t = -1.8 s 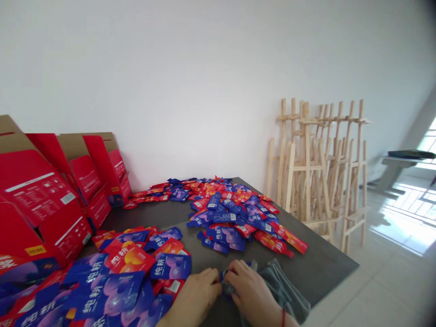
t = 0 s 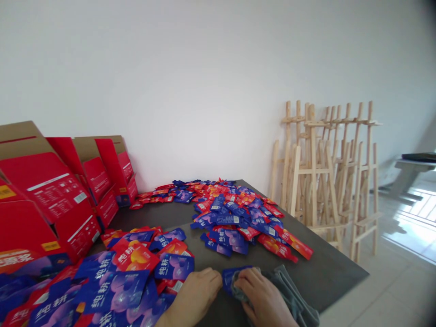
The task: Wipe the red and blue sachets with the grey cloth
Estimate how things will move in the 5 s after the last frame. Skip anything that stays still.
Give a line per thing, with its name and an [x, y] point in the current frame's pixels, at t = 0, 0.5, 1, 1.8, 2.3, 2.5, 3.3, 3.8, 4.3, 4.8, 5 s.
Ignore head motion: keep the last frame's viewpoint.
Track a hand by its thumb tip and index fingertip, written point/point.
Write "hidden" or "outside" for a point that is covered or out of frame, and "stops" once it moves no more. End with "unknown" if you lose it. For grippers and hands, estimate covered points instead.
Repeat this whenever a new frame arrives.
grey cloth: [287, 292] [295, 288] [295, 289] [295, 286] [290, 297] [291, 297] [282, 296] [287, 283] [286, 293] [297, 284] [295, 290]
blue sachet: [235, 278] [232, 274] [126, 258] [121, 269] stops
blue sachet: [216, 243] [216, 243] [216, 243] [219, 243] [232, 285] [233, 283] [228, 284] [238, 283] stops
left hand: [219, 287]/[220, 293] [209, 276]/[213, 282] [110, 236]/[105, 245] [208, 241]/[213, 240] [215, 310]/[219, 290] [215, 307]/[218, 290] [218, 293]/[219, 289] [218, 291]/[219, 288] [220, 289]/[219, 288] [218, 289]/[217, 286] [218, 286]/[216, 284]
right hand: [250, 300]/[235, 291] [263, 277]/[254, 275] [262, 279]/[251, 275] [260, 278]/[252, 275] [250, 298]/[238, 289] [246, 307]/[234, 298] [232, 293]/[220, 290] [261, 268]/[253, 267] [245, 305]/[232, 295] [266, 271]/[258, 268] [256, 277]/[247, 272]

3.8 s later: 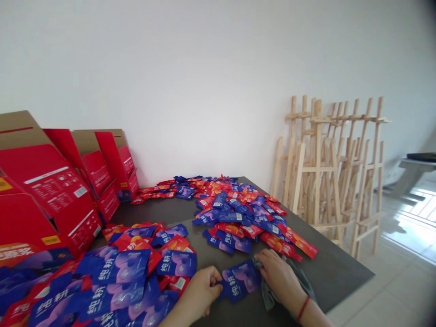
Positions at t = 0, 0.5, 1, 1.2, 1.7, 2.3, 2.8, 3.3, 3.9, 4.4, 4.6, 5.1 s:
grey cloth: [290, 282] [290, 292] [300, 282] [298, 289] [296, 283] [292, 294] [306, 287] [297, 297] [297, 285] stops
blue sachet: [240, 280] [236, 278] [238, 278] [237, 279] [237, 277] [237, 303] [247, 300] [233, 298] [155, 247] [167, 241] [172, 239] [190, 230]
left hand: [219, 288]/[221, 285] [222, 286]/[221, 284] [219, 286]/[218, 283] [220, 283]/[218, 281] [219, 281]/[218, 282] [228, 313]/[224, 312] [226, 308]/[221, 308] [223, 305]/[219, 307] [146, 225]/[143, 227] unknown
right hand: [264, 266]/[255, 264] [248, 303]/[234, 293] [268, 270]/[261, 266] [259, 275]/[249, 269] [265, 272]/[256, 266] [247, 298]/[237, 293] [275, 283]/[264, 277] [247, 308]/[241, 309] [264, 273]/[252, 266] [258, 268]/[249, 245] [253, 265]/[246, 251] [253, 263]/[248, 246]

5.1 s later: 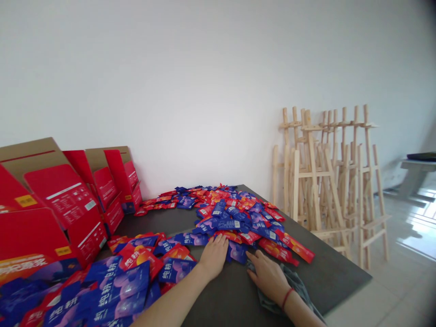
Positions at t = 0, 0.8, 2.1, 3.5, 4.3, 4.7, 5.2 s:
grey cloth: [294, 288] [292, 296] [284, 294] [285, 293] [285, 296] [289, 292] [292, 291]
blue sachet: [230, 250] [229, 287] [230, 281] [234, 286] [229, 290] [239, 287] [155, 234]
left hand: [221, 253]/[228, 242] [222, 309]/[222, 274] [227, 285]/[225, 283] [220, 285]/[227, 289] [217, 288]/[220, 295] [213, 283]/[218, 289] [147, 218]/[147, 221]
right hand: [252, 270]/[247, 253] [242, 284]/[234, 274] [243, 269]/[234, 267] [244, 276]/[236, 275] [237, 283]/[231, 279] [257, 281]/[250, 279] [260, 279]/[252, 275]

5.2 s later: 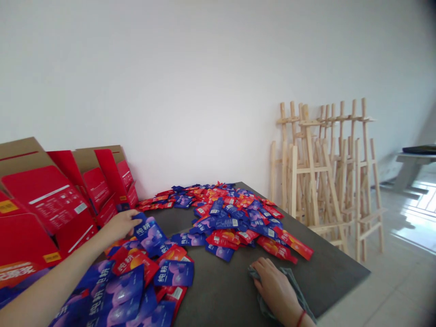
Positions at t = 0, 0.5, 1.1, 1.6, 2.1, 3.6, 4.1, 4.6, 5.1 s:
grey cloth: [292, 289] [291, 290] [291, 289] [290, 289] [289, 288] [289, 296] [292, 290] [286, 297] [294, 294]
blue sachet: [189, 240] [189, 240] [186, 236] [144, 233] stops
blue sachet: hidden [206, 224] [206, 224] [206, 224] hidden [243, 304] [242, 305] [230, 313] [232, 280]
right hand: [260, 278]/[251, 273] [259, 278]/[250, 274] [258, 277]/[250, 272] [258, 277]/[250, 273] [258, 276]/[250, 272] [247, 292]/[242, 288] [260, 280]/[255, 277] [237, 305]/[235, 300] [253, 284]/[246, 279]

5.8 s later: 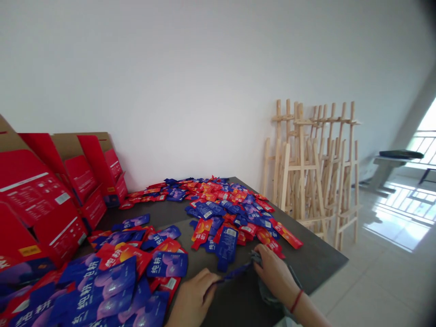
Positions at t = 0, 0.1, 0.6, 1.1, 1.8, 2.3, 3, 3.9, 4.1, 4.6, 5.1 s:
grey cloth: [274, 286] [270, 286] [279, 285] [279, 280] [273, 282] [279, 274] [278, 275] [274, 270] [267, 276] [277, 279] [279, 277]
blue sachet: [235, 272] [236, 271] [227, 293] [229, 282] [223, 290] [225, 278] hidden [126, 237] stops
red sachet: [202, 232] [202, 232] [202, 232] [202, 232] [202, 232] [202, 232] [202, 232] [211, 243] [231, 275] [229, 288] [230, 286]
left hand: [214, 287]/[221, 288] [212, 290]/[224, 288] [212, 297]/[220, 303] [203, 295]/[213, 301] [208, 297]/[213, 301] [201, 282]/[211, 282] unknown
right hand: [258, 262]/[254, 258] [258, 255]/[255, 251] [231, 301]/[224, 281] [252, 269]/[245, 262] [223, 282]/[214, 282] [255, 272]/[241, 260] [253, 271]/[240, 260] [247, 262]/[236, 252] [258, 253]/[250, 242] [243, 285]/[231, 279] [245, 279]/[234, 273]

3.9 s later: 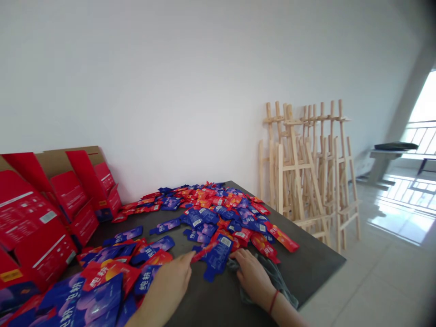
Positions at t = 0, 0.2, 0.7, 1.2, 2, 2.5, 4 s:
grey cloth: [270, 277] [262, 285] [272, 288] [273, 285] [278, 287] [276, 289] [275, 288]
red sachet: [203, 253] [223, 286] [222, 300] [223, 298] [228, 293] [224, 292] [225, 297]
left hand: [186, 267]/[194, 258] [206, 296]/[216, 297] [215, 305]/[214, 300] [217, 305]/[211, 301] [216, 301]/[212, 299] [216, 303]/[212, 302] [212, 313]/[213, 315]
right hand: [242, 271]/[231, 261] [252, 260]/[244, 249] [237, 296]/[225, 290] [239, 289]/[228, 284] [252, 288]/[239, 276] [248, 307]/[231, 295] [242, 306]/[226, 300]

